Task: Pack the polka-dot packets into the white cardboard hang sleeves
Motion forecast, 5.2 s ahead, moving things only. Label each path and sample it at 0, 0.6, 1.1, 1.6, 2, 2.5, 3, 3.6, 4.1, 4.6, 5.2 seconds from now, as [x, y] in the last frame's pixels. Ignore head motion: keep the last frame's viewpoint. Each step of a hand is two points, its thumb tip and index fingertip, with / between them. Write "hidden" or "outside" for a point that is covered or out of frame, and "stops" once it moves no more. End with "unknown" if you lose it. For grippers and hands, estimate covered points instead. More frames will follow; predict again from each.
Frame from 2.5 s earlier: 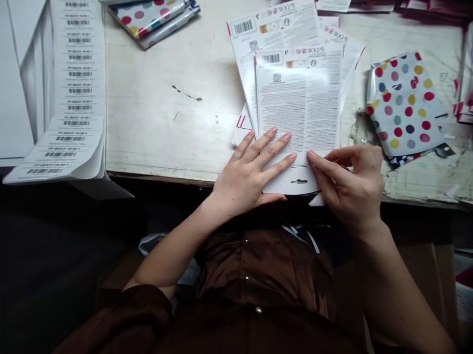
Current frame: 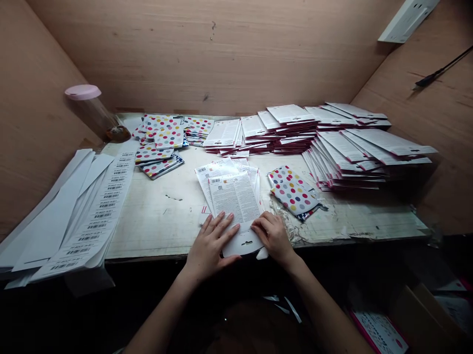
white cardboard hang sleeve: [234, 209] [240, 214] [239, 211] [252, 129] stops
white cardboard hang sleeve: hidden hidden hidden [227, 199] [208, 186] [216, 215] [171, 227] [183, 224] [187, 225] [223, 232] [230, 218]
polka-dot packet: [293, 190] [293, 190] [293, 190] [293, 190] [293, 190] [293, 190] [286, 186] [273, 258] [238, 244] [240, 243] [241, 242]
left hand: [239, 255]/[240, 225] [238, 260]/[237, 240] [230, 237]/[220, 245] [222, 204]/[206, 200] [196, 200]/[188, 197] [228, 260]/[218, 233] [181, 220]/[192, 201] [150, 224]/[195, 198] [173, 242]/[214, 203] [204, 237]/[238, 220] [228, 229]/[207, 203]
right hand: [254, 225]/[253, 228] [251, 271]/[250, 262] [249, 244]/[245, 229] [267, 131]/[257, 126] [239, 196]/[230, 201] [248, 224]/[235, 222] [283, 208]/[290, 189] [294, 255]/[278, 237] [255, 252]/[233, 227] [234, 265]/[215, 243] [252, 235]/[248, 230]

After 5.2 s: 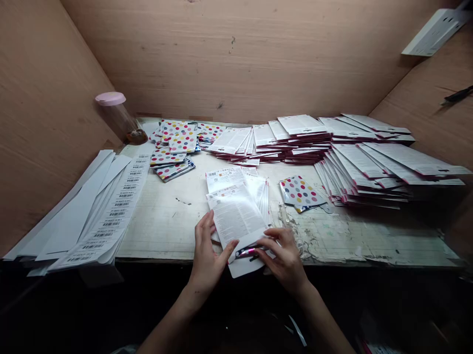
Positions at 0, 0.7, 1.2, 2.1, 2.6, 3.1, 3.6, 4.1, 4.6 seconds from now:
white cardboard hang sleeve: [238, 226] [227, 219] [238, 223] [240, 222] [239, 223] [241, 221] [238, 216] [235, 217] [257, 136]
left hand: [235, 238]/[216, 209] [231, 266]/[241, 266] [239, 268]/[245, 271] [237, 270]/[244, 252] [240, 273]/[246, 252] [243, 279]/[243, 261] [229, 255]/[231, 258] [227, 244]/[215, 250] [233, 212]/[210, 197]
right hand: [259, 246]/[256, 241] [249, 233]/[244, 227] [251, 241]/[242, 233] [266, 243]/[257, 238] [258, 240]/[257, 246] [263, 289]/[261, 297] [261, 301]/[277, 288] [254, 248]/[250, 243] [270, 147]/[260, 142]

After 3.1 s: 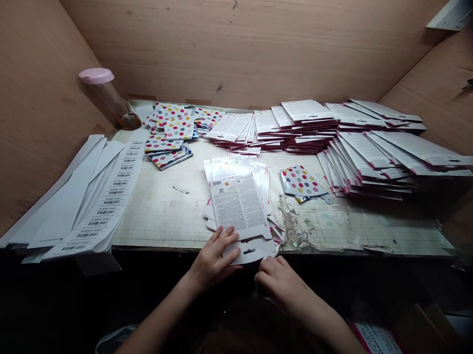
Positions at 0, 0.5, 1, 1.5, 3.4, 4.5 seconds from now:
white cardboard hang sleeve: [240, 211] [237, 206] [234, 207] [258, 125] [264, 120] [264, 120]
white cardboard hang sleeve: hidden hidden hidden [236, 193] [183, 234] [189, 221]
polka-dot packet: [302, 182] [302, 182] [302, 182] [302, 182] [297, 179] [286, 251]
left hand: [240, 267]/[241, 251] [227, 244]/[229, 247] [225, 233]/[213, 240] [232, 202]/[208, 187] [136, 246]/[180, 189] [147, 214]/[195, 185]
right hand: [261, 277]/[258, 285] [259, 290]/[275, 277] [252, 238]/[249, 233] [273, 133]/[262, 128] [283, 188]/[295, 179] [309, 249]/[294, 231]

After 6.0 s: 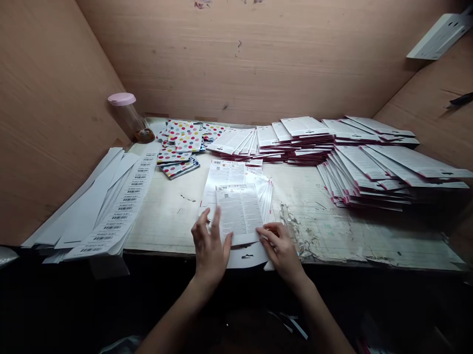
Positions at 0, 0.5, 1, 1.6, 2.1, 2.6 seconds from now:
white cardboard hang sleeve: [240, 221] [238, 220] [240, 222] [239, 215] [240, 215] [260, 127]
white cardboard hang sleeve: [225, 177] [225, 177] [225, 177] [225, 177] [225, 177] [218, 191]
left hand: [232, 234]/[219, 212] [237, 268]/[242, 244] [240, 280]/[240, 241] [232, 251]/[233, 246] [220, 223]/[223, 226] [204, 201]/[198, 200]
right hand: [267, 237]/[259, 230] [258, 240]/[254, 243] [254, 262]/[250, 267] [254, 250]/[250, 253] [266, 236]/[254, 219] [250, 192]/[245, 191]

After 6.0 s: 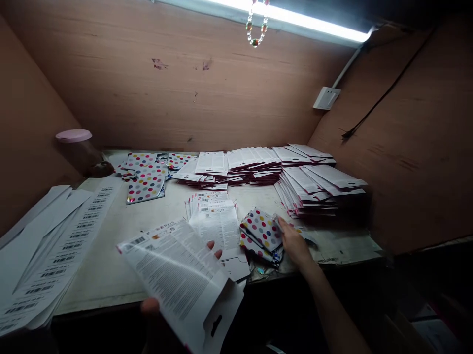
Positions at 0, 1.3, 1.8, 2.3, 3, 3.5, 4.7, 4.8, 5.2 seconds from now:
white cardboard hang sleeve: [185, 280] [218, 275] [218, 244] [216, 246] [215, 246] [215, 246] [213, 233] [211, 221] [212, 163]
white cardboard hang sleeve: hidden hidden hidden hidden hidden hidden hidden [211, 255] [210, 241]
left hand: [144, 290]/[203, 238] [197, 272]/[229, 252] [215, 260]/[216, 246] [229, 305]/[226, 251] unknown
right hand: [283, 235]/[277, 217] [212, 292]/[209, 277] unknown

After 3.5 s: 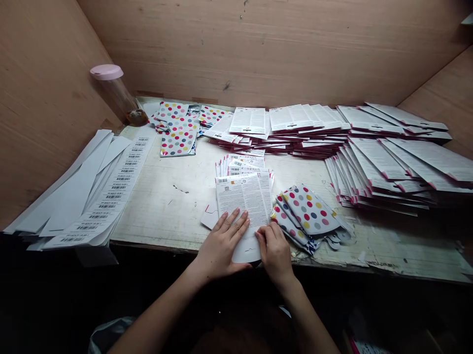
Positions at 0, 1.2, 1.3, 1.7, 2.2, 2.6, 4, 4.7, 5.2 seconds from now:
white cardboard hang sleeve: [242, 214] [243, 202] [242, 189] [250, 120] stops
white cardboard hang sleeve: hidden hidden [244, 228] [241, 210] [236, 205] [237, 206] [207, 240] [212, 239] [227, 251]
polka-dot packet: [310, 209] [310, 209] [310, 209] [310, 209] [310, 209] [310, 209] [300, 204] [274, 271] [261, 300]
left hand: [253, 269]/[253, 221] [219, 217]/[217, 231] [218, 207]/[217, 207] [225, 203]/[212, 195] [213, 198]/[205, 193] [224, 206]/[211, 197] [168, 240]/[217, 200] [171, 236]/[234, 201] [193, 258]/[250, 218]
right hand: [260, 232]/[256, 235] [255, 233]/[246, 214] [261, 199]/[247, 182] [238, 168]/[236, 152] [259, 242]/[250, 233] [262, 242]/[251, 231] [296, 220]/[305, 200] [290, 303]/[275, 276] [258, 306]/[249, 277]

